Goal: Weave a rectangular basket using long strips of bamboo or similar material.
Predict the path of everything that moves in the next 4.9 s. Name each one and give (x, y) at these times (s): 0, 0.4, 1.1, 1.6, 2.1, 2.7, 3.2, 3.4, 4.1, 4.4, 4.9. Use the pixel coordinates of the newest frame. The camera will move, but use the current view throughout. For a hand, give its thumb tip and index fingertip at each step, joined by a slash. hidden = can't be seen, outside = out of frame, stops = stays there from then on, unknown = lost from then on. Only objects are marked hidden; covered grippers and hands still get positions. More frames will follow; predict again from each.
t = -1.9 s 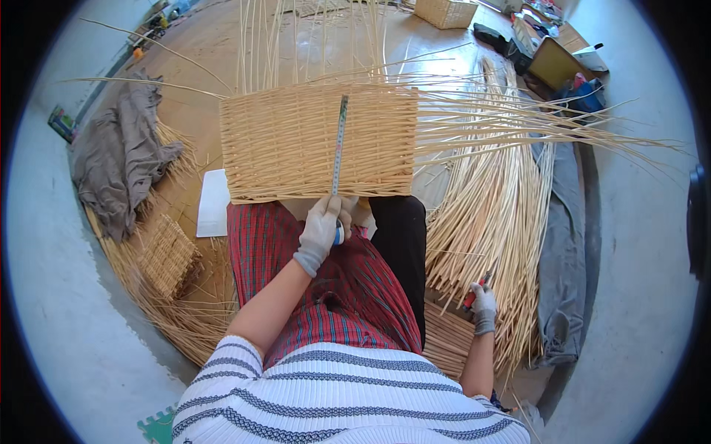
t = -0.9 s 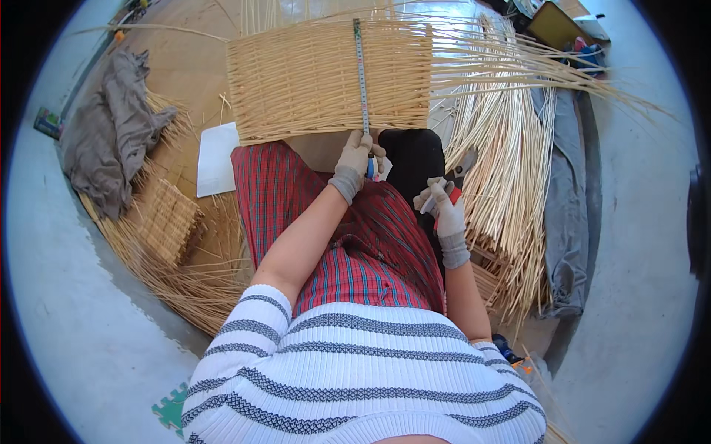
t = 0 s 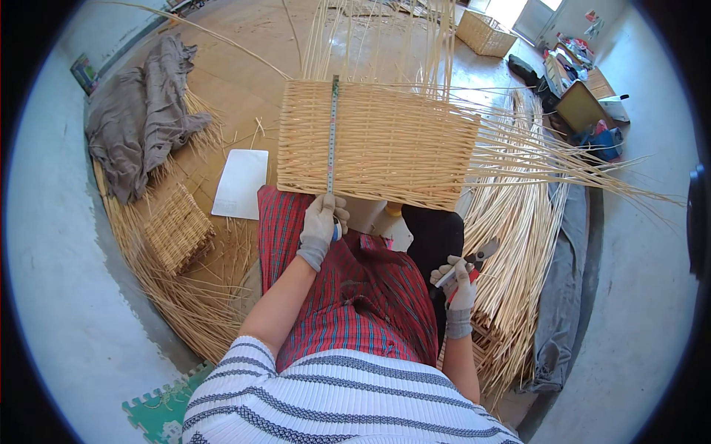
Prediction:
unfinished rectangular wicker basket: (375, 144) (375, 144) (375, 144) (375, 144) (381, 189) (367, 191) (377, 188) (378, 188) (382, 199) stops
blue tape measure: (337, 231) (335, 229) (312, 229) (304, 226) (307, 276) hidden hidden hidden hidden hidden (267, 206)
red-handled pruning shears: (475, 264) (477, 261) (473, 265) (472, 261) (400, 238) (330, 198) (324, 188) (324, 188) (314, 147) (309, 152) (301, 127)
long wicker strip ends: (217, 36) (217, 36) (217, 36) (217, 36) (217, 36) (205, 227) (284, 262) (283, 272) (230, 216) (249, 279) (167, 199)
left hand: (331, 194)/(342, 204) (330, 198)/(336, 199) (307, 195)/(316, 204) (301, 195)/(305, 199) (313, 240)/(317, 243) (267, 184)/(263, 181) (299, 200)/(291, 194) (302, 202)/(293, 197) (324, 202)/(328, 196) (303, 196)/(303, 189) (251, 157)/(257, 161)
right hand: (463, 263)/(452, 260) (465, 261)/(452, 258) (463, 264)/(450, 260) (453, 263)/(452, 251) (387, 261)/(407, 237) (343, 226)/(349, 181) (335, 213)/(341, 171) (335, 213)/(342, 172) (339, 134)/(331, 128) (327, 144)/(326, 141) (315, 106)/(317, 105)

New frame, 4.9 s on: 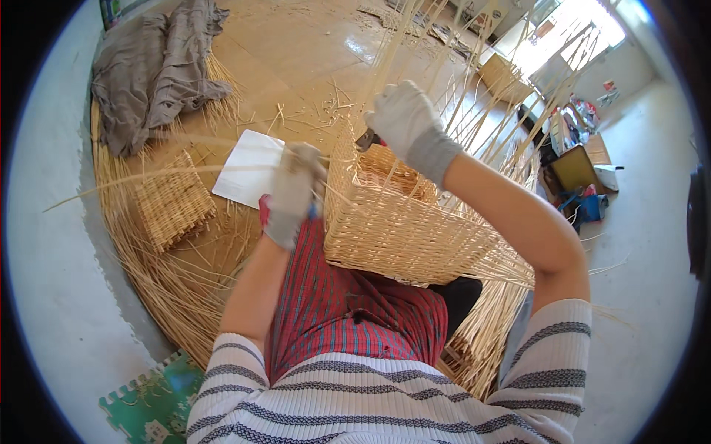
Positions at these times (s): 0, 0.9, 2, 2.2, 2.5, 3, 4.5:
unfinished rectangular wicker basket: (400, 216) (404, 257) (391, 210) (390, 212) (387, 207) (388, 205) (392, 209)
red-handled pruning shears: (369, 138) (363, 236) (419, 177) (421, 183) (438, 182) (460, 193) (468, 208)
left hand: (310, 152)/(312, 158) (376, 208)/(376, 187) (458, 213)/(460, 204) (462, 224)/(461, 219) (466, 222)/(469, 213) (478, 233)/(475, 226) (437, 244)/(438, 240)
right hand: (390, 123)/(390, 122) (402, 257)/(370, 206) (445, 159)/(439, 159) (449, 164)/(446, 165) (461, 162)/(455, 161) (488, 176)/(479, 174) (489, 191)/(479, 184)

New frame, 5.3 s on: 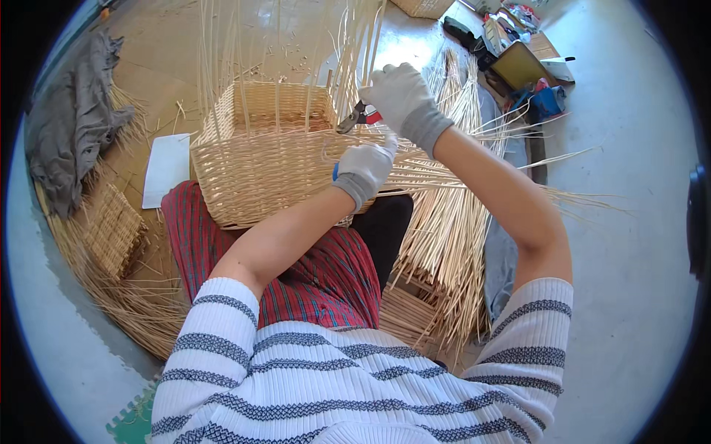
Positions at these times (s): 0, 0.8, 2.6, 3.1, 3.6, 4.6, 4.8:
unfinished rectangular wicker basket: (283, 158) (282, 160) (295, 156) (298, 158) (279, 147) stops
blue tape measure: (336, 172) (372, 166) hidden hidden (160, 351) (183, 317) (207, 308)
red-handled pruning shears: (358, 117) (388, 120) (457, 171) (430, 243) hidden hidden hidden
left hand: (378, 158)/(385, 141) (416, 152)/(416, 149) (323, 138)/(331, 125) (301, 143)/(307, 131) (138, 322)/(147, 325) (164, 280)/(169, 280) (230, 226)/(240, 219)
right hand: (386, 101)/(374, 96) (417, 109)/(403, 98) (422, 183)/(421, 169) (414, 244)/(415, 244) (392, 219)/(387, 214) (288, 228)/(282, 216) (240, 282)/(237, 239)

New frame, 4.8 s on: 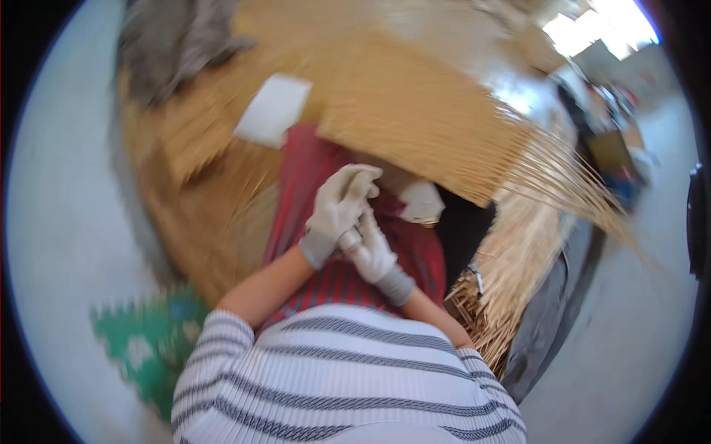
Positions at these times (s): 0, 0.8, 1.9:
blue tape measure: (271, 249) (458, 250) (406, 225)
left hand: (359, 176)/(367, 175) (444, 134)/(446, 116) (385, 184)/(389, 194)
right hand: (342, 233)/(350, 193) (467, 228)/(453, 233) (417, 201)/(405, 209)

